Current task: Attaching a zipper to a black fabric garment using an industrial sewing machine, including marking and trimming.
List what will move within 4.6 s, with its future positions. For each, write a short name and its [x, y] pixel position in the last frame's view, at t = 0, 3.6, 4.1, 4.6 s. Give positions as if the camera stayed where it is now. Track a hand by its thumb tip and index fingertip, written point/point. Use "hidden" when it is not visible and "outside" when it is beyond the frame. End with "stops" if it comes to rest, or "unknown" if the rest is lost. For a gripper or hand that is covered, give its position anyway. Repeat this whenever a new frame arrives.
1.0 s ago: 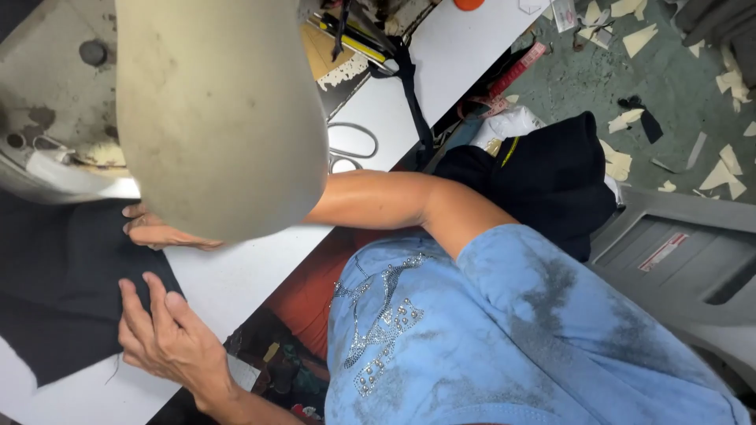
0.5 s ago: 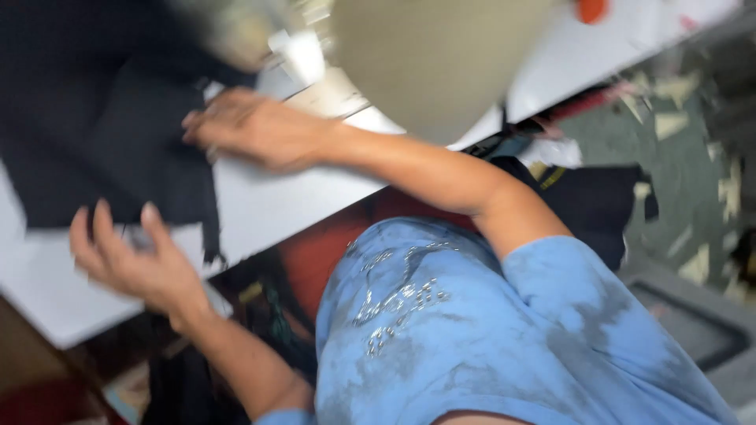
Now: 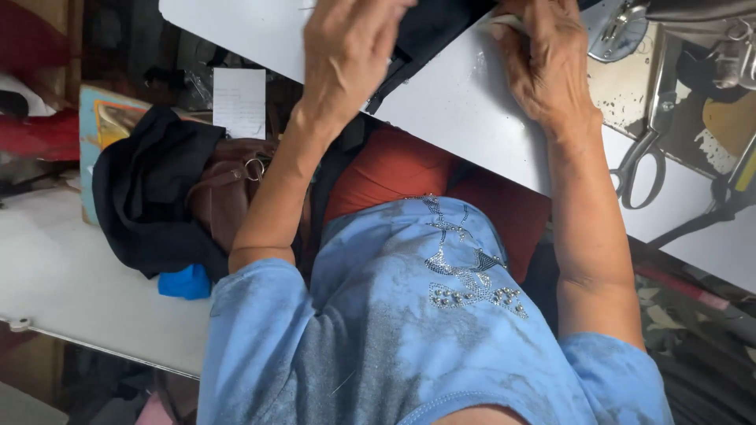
black fabric panel: [431, 24] [414, 16] [416, 30] [424, 20]
pale tailor's chalk: [506, 21] hidden hidden [421, 92]
left hand: [388, 4]/[405, 1] [366, 73]/[367, 68] [381, 75]/[394, 37] [386, 72]/[381, 32]

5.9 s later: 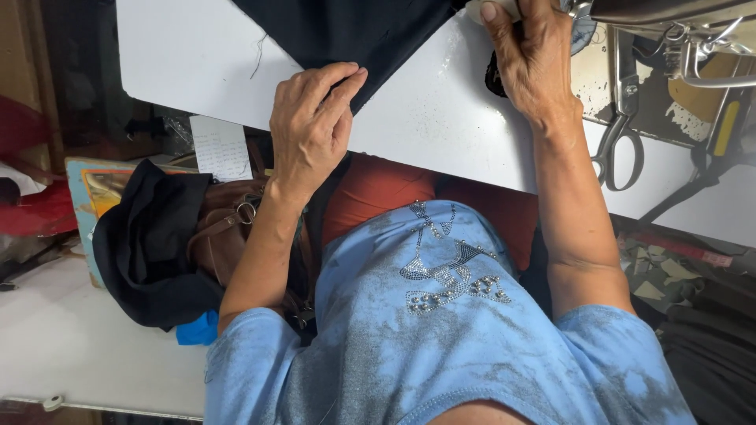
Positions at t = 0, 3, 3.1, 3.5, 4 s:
black fabric panel: [348, 29] outside outside [307, 46] [254, 42]
left hand: [336, 94]/[363, 72] [381, 64]/[413, 44] [358, 70]/[393, 60] [277, 76]/[303, 84] [198, 68]/[196, 61]

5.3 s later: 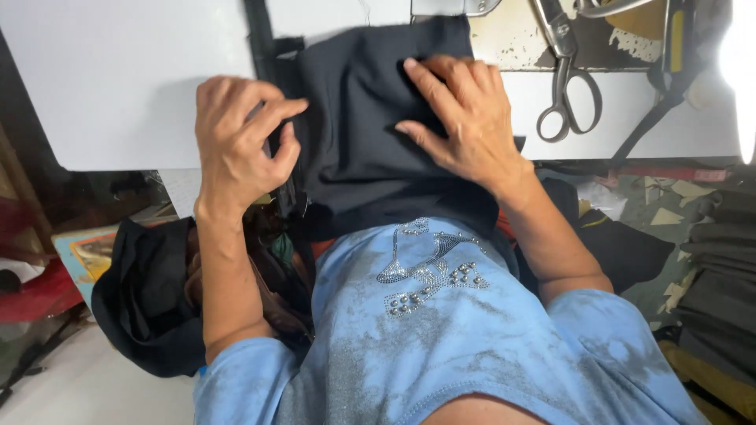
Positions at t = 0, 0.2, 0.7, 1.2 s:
black garment piece with zipper: [372, 130] [395, 117] [439, 115] [472, 100]
left hand: [290, 123]/[302, 107] [318, 111]/[329, 92] [380, 86]/[393, 58] [418, 82]/[426, 38]
right hand: [399, 123]/[412, 62] [430, 101]/[446, 48] [467, 69]/[475, 22] [496, 44]/outside

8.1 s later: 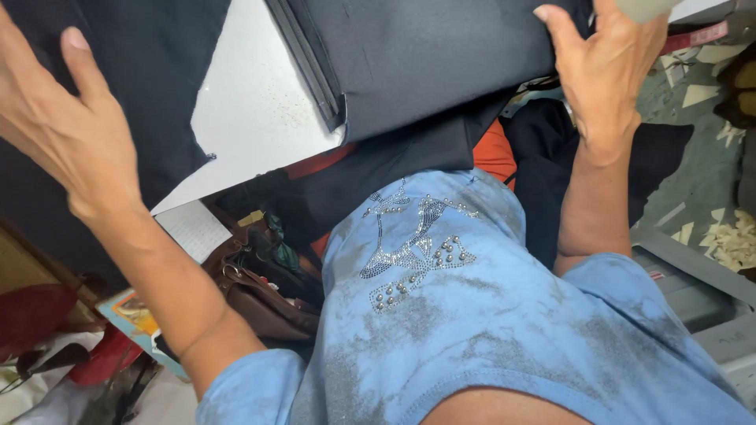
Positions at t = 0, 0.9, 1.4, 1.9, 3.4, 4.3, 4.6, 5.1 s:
black fabric panel: [148, 83] [47, 226] [66, 211] hidden [74, 214] stops
black garment piece with zipper: [437, 59] [378, 20] stops
large metal tailor's scissors: hidden outside outside [358, 126] [300, 129] [304, 129] stops
left hand: [66, 31]/outside [143, 127]/[123, 104] [195, 75]/[157, 35] unknown
right hand: [539, 9]/outside outside [633, 56]/[641, 43] [413, 166]/[413, 153] [337, 174]/[345, 157] [342, 175]/[348, 156] [341, 169]/[349, 154] [345, 169]/[350, 151]

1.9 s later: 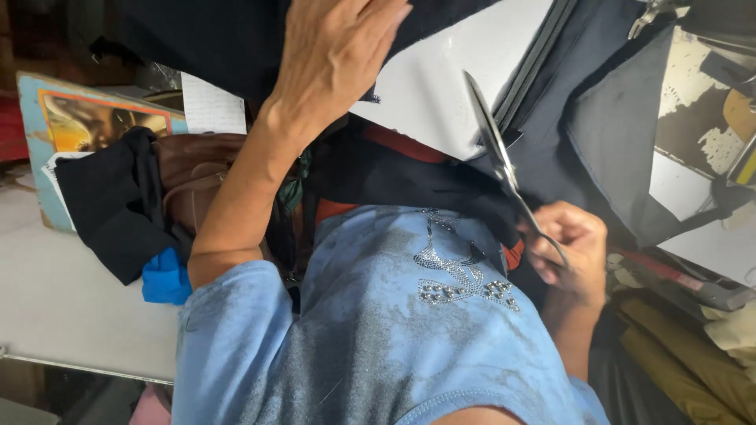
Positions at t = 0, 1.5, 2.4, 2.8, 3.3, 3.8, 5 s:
black fabric panel: hidden [233, 37] [235, 37] [234, 37] [232, 37] [231, 45] outside
large metal tailor's scissors: [508, 177] [470, 141] [471, 142] [472, 141] [472, 141] [470, 144] [557, 180]
right hand: [534, 244]/[528, 229] [479, 203]/[485, 192] [479, 205]/[486, 192] [485, 202]/[488, 192] [484, 203]/[487, 189] [478, 203]/[484, 191] [572, 252]/[549, 228]

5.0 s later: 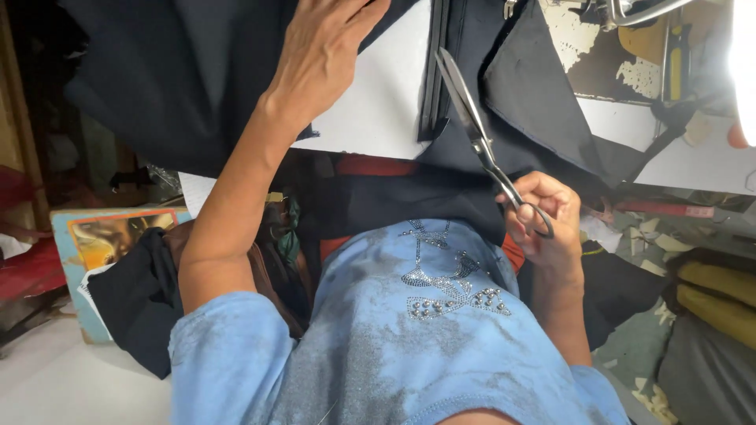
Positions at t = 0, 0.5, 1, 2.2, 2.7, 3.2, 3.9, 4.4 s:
black fabric panel: [189, 77] [172, 85] [171, 88] [172, 69] [202, 49] stops
black garment piece with zipper: [508, 100] [508, 100] [508, 100] [508, 100] [508, 100] [508, 100] [517, 113] [520, 125]
large metal tailor's scissors: [484, 153] [454, 113] [444, 105] [457, 101] [606, 139] [654, 83] [658, 105] hidden
left hand: [333, 21]/outside [318, 50]/[355, 22] [317, 53]/[353, 23] [325, 45]/[359, 19] unknown
right hand: [521, 210]/[503, 199] [489, 150]/[477, 160] [466, 151]/[470, 154] [467, 156]/[478, 157] [581, 178]/[600, 181] [628, 109]/[646, 97] [589, 55]/[595, 54] [575, 89]/[583, 85]

